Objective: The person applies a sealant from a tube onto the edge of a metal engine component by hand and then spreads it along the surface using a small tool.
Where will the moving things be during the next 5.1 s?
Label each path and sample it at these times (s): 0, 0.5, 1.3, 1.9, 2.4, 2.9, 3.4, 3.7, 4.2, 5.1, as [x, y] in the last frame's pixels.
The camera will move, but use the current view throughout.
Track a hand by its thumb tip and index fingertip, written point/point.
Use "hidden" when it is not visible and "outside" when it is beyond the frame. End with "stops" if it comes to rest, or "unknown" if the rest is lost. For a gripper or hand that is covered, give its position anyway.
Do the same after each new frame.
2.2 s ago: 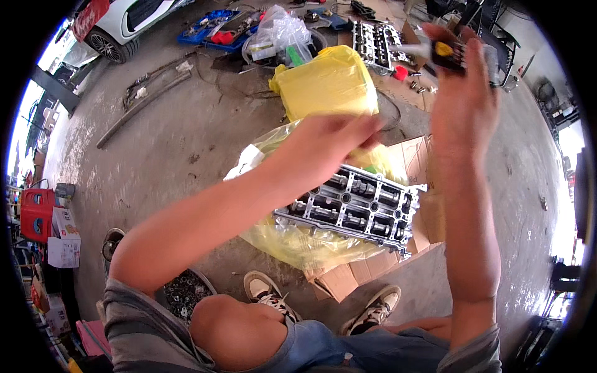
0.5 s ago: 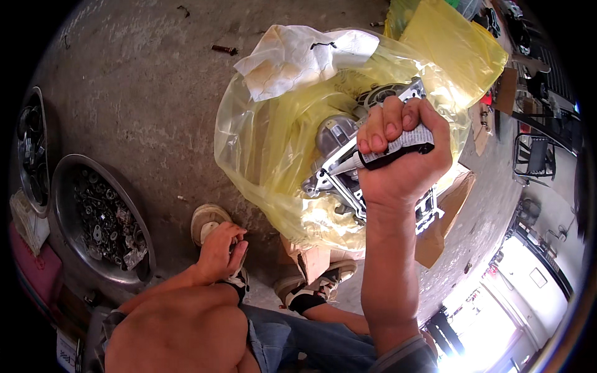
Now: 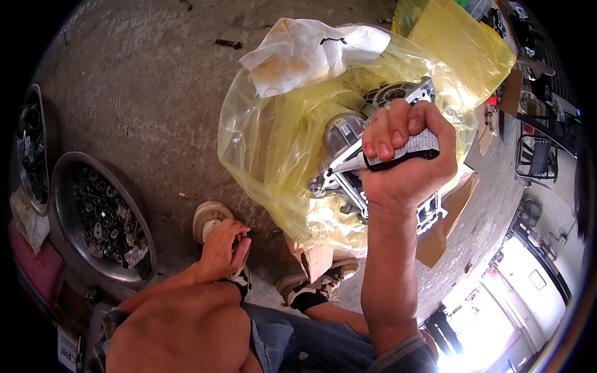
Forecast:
black and white sealant tube: [399, 152] [400, 153] [411, 149] [419, 144] [427, 144] [432, 140] [437, 135] [442, 134] [446, 131] [456, 123]
left hand: [247, 240]/[246, 230] [247, 236]/[248, 227] [303, 150]/[359, 147] [324, 146]/[375, 142] [328, 142]/[384, 145] [338, 136]/[390, 141] [344, 130]/[394, 135] [351, 127]/[400, 134] [356, 121]/[407, 130] [370, 108]/[418, 120]
right hand: [437, 107]/[418, 129] [441, 111]/[418, 132] [451, 112]/[429, 129] [458, 108]/[437, 126] [466, 111]/[444, 127] [473, 109]/[451, 123] [477, 108]/[455, 119] [480, 107]/[459, 119] [482, 107]/[464, 117] [491, 104]/[473, 111]

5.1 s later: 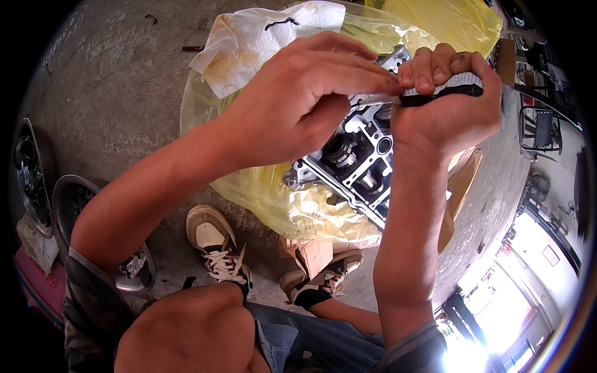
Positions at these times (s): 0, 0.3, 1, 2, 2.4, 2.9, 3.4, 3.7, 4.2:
black and white sealant tube: [439, 90] [439, 90] [442, 96] [441, 84] [441, 76] [444, 68] [449, 66] [452, 63] [456, 60]
left hand: [332, 86]/[390, 90] [331, 86]/[391, 88] [336, 89]/[394, 94] [343, 80]/[398, 81] [340, 72]/[395, 75] [348, 63]/[399, 66] [354, 56]/[405, 63] [358, 54]/[407, 59] unknown
right hand: [478, 62]/[456, 72] [476, 63]/[455, 73] [475, 69]/[461, 81] [474, 59]/[461, 70] [475, 54]/[451, 60] [476, 47]/[463, 55] [480, 47]/[468, 54] [484, 46]/[469, 52] [488, 45]/[475, 47]

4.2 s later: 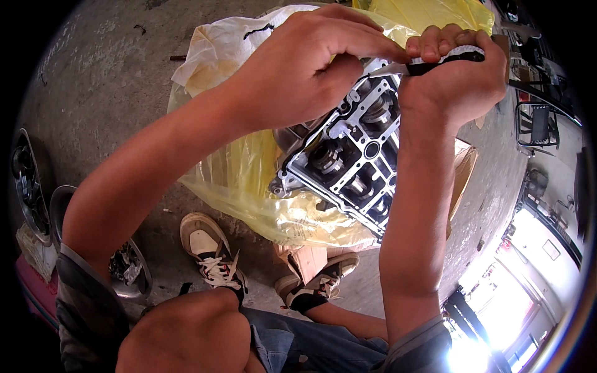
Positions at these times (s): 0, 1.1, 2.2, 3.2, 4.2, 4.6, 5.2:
black and white sealant tube: [445, 59] [452, 51] [454, 60] [458, 62] [463, 72] [466, 78] [468, 85]
right hand: [478, 41]/[464, 45] [486, 38]/[466, 38] [487, 48]/[468, 48] [492, 54]/[472, 51] [495, 66]/[478, 63] [497, 71]/[478, 68] [498, 78]/[483, 80]

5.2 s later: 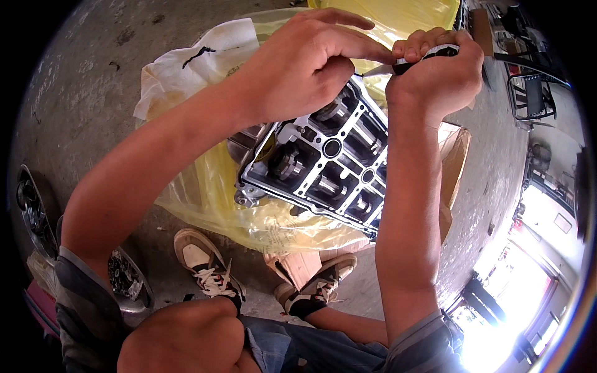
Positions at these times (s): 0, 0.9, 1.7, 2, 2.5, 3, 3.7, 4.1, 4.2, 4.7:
black and white sealant tube: [425, 56] [430, 67] [432, 78] [433, 83] [436, 90] [438, 96] [443, 102] [445, 106] [445, 107] [447, 113]
left hand: [341, 54]/[396, 60] [352, 68]/[404, 68] [356, 78]/[409, 87] [359, 82]/[413, 90] [366, 88]/[414, 97] [368, 96]/[417, 104] [373, 99]/[421, 110] unknown
right hand: [459, 40]/[440, 46] [462, 51]/[442, 57] [463, 61]/[446, 70] [467, 66]/[448, 76] [469, 75]/[448, 83] [469, 82]/[449, 90] [475, 92]/[449, 98] [478, 96]/[451, 104] [475, 97]/[453, 102] [474, 103]/[454, 105]

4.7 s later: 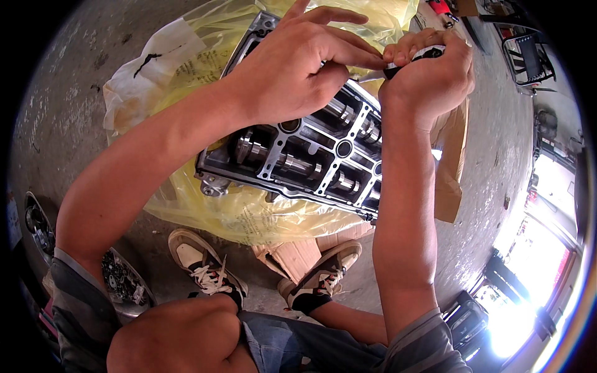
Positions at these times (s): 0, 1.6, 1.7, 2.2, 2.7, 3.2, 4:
black and white sealant tube: [415, 56] [430, 77] [431, 78] [435, 84] [437, 90] [440, 95] [446, 104]
left hand: [338, 66]/[393, 67] [360, 81]/[411, 88] [361, 81]/[412, 88] unknown
right hand: [445, 38]/[421, 45] [462, 60]/[439, 67] [462, 61]/[439, 68] [468, 69]/[442, 74] [469, 77]/[446, 81] [472, 85]/[447, 85] [474, 93]/[455, 93]

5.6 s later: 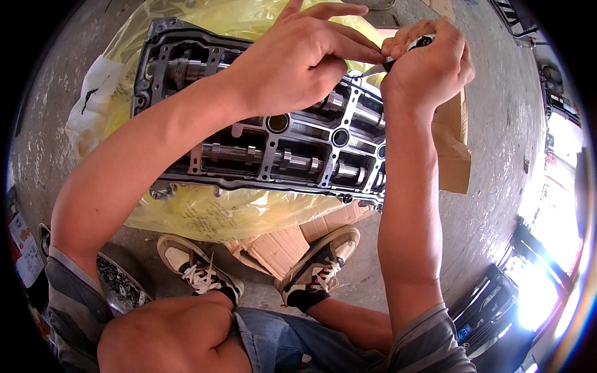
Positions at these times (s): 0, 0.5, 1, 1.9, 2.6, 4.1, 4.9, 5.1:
black and white sealant tube: [411, 47] [408, 38] [407, 33] [415, 49] [411, 51] [417, 63] [424, 69] [426, 70]
right hand: [437, 25]/[417, 34] [434, 15]/[411, 26] [439, 6]/[413, 22] [439, 29]/[416, 39] [437, 33]/[419, 40] [445, 43]/[425, 61] [450, 51]/[430, 58] [451, 52]/[429, 60]

